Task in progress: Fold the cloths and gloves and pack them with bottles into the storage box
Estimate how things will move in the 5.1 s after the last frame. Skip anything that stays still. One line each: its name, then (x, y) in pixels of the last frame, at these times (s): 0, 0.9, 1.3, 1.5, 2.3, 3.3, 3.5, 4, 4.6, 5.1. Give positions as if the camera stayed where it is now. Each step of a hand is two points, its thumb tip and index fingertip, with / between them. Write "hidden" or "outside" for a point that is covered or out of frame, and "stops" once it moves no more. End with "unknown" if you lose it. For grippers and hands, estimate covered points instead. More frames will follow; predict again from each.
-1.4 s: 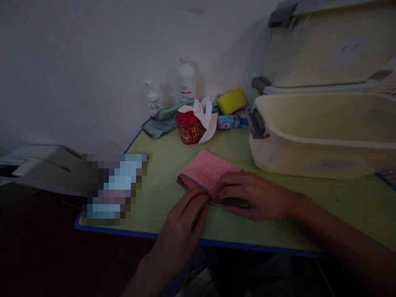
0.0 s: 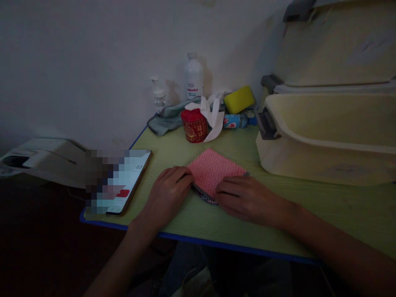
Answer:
pink cloth with dark checked trim: (213, 172) (214, 172) (213, 172) (213, 173) (207, 175) stops
left hand: (190, 179)/(194, 181) (179, 178)/(189, 179) (171, 201)/(197, 185) (183, 195)/(198, 186) (199, 198)/(202, 199) (196, 197)/(194, 202) (191, 198)/(198, 198) stops
right hand: (217, 197)/(220, 201) (218, 199)/(219, 203) (220, 203)/(225, 211) (221, 202)/(222, 209) (220, 198)/(218, 200) (222, 194)/(223, 200) (229, 191)/(223, 198) (231, 182)/(221, 188) (227, 190)/(220, 190) (224, 186)/(223, 192)

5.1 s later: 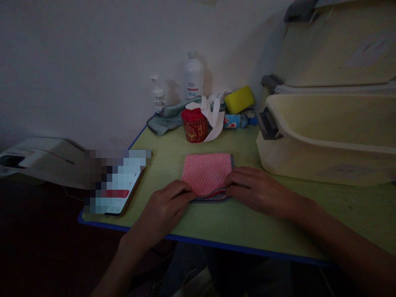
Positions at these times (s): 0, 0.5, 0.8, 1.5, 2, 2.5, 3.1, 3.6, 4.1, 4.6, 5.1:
pink cloth with dark checked trim: (207, 176) (207, 176) (207, 176) (206, 176) (211, 173) (209, 174) (212, 182) stops
left hand: (190, 198)/(199, 197) (190, 202)/(196, 203) (183, 210)/(197, 203) (188, 206)/(196, 197) (194, 190)/(201, 189) (191, 197)/(207, 184) (191, 190)/(199, 193) (196, 170)/(196, 173) (197, 168)/(197, 173) (193, 170)/(197, 170) (188, 173)/(195, 163)
right hand: (225, 186)/(225, 193) (231, 192)/(224, 198) (235, 200)/(233, 205) (227, 191)/(222, 191) (233, 189)/(224, 184) (233, 188)/(220, 181) (233, 188)/(228, 192) (234, 175)/(229, 170) (229, 170)/(230, 174) (228, 170)/(228, 170) (227, 171)/(231, 173)

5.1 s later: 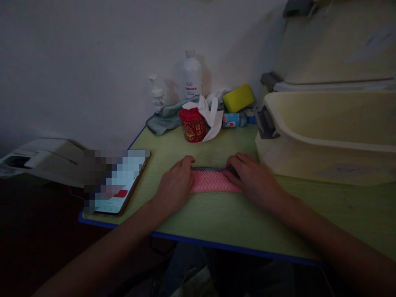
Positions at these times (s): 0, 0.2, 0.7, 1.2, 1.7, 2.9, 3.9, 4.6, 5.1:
pink cloth with dark checked trim: (213, 180) (213, 180) (212, 180) (221, 182) (218, 183) (212, 181) (216, 180) (218, 175) (221, 178)
left hand: (186, 173)/(193, 163) (185, 172)/(194, 162) (181, 170)/(194, 160) (216, 184)/(224, 170) (217, 189)/(219, 170) (208, 196)/(209, 169) (208, 195)/(210, 168) (205, 184)/(195, 197) (208, 191)/(202, 199)
right hand: (225, 171)/(229, 172) (226, 171)/(229, 174) (226, 173)/(228, 174) (226, 172)/(227, 174) (223, 179)/(214, 176) (223, 219)/(210, 184) (236, 183)/(220, 171) (240, 160)/(243, 168) (244, 162)/(245, 170)

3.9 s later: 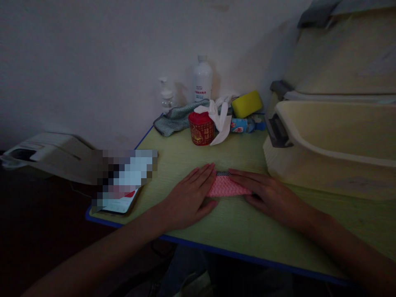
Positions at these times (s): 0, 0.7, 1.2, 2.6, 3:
pink cloth with dark checked trim: (223, 185) (227, 181) (231, 184) hidden (355, 136)
left hand: (215, 200)/(217, 173) (213, 189)/(203, 201) (217, 196)/(210, 204) (252, 136)/(251, 134) (263, 139)/(255, 132)
right hand: (244, 189)/(227, 176) (251, 167)/(253, 175) (257, 170)/(256, 177) unknown

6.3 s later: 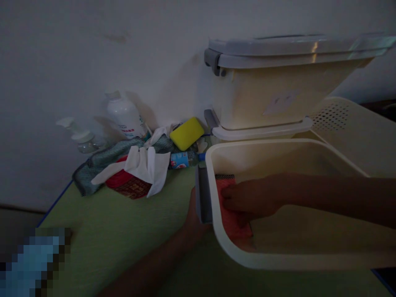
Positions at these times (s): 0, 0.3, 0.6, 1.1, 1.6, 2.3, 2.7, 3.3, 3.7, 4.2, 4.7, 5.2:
pink cloth with dark checked trim: (230, 210) (225, 208) (220, 193) stops
white fabric glove: (145, 165) (145, 165) (145, 165) (145, 165) (145, 165) (145, 165) (148, 185) (146, 189) (139, 193) (142, 192) (148, 185) (152, 187)
right hand: (239, 220)/(234, 211) (236, 220)/(231, 209) (233, 213)/(234, 213) (216, 200)/(211, 181) (157, 238)/(151, 239) (159, 201)/(154, 172) (158, 206)/(151, 204) (151, 215)/(135, 208) (158, 208)/(146, 199) (167, 195)/(160, 176) (170, 184)/(163, 169) (174, 175)/(167, 154)

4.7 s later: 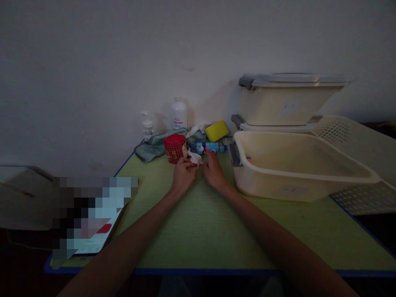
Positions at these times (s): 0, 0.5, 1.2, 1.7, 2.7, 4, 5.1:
white fabric glove: (194, 158) (197, 158) (196, 170) (202, 185) (199, 199) (198, 199) (196, 196)
left hand: (195, 166)/(199, 167) (190, 172)/(197, 173) (194, 159)/(195, 159) unknown
right hand: (205, 163)/(200, 152) (208, 158)/(205, 142) (199, 167)/(198, 156) (207, 184)/(206, 167) (213, 184)/(208, 180) (223, 207)/(214, 206) (222, 211)/(216, 214)

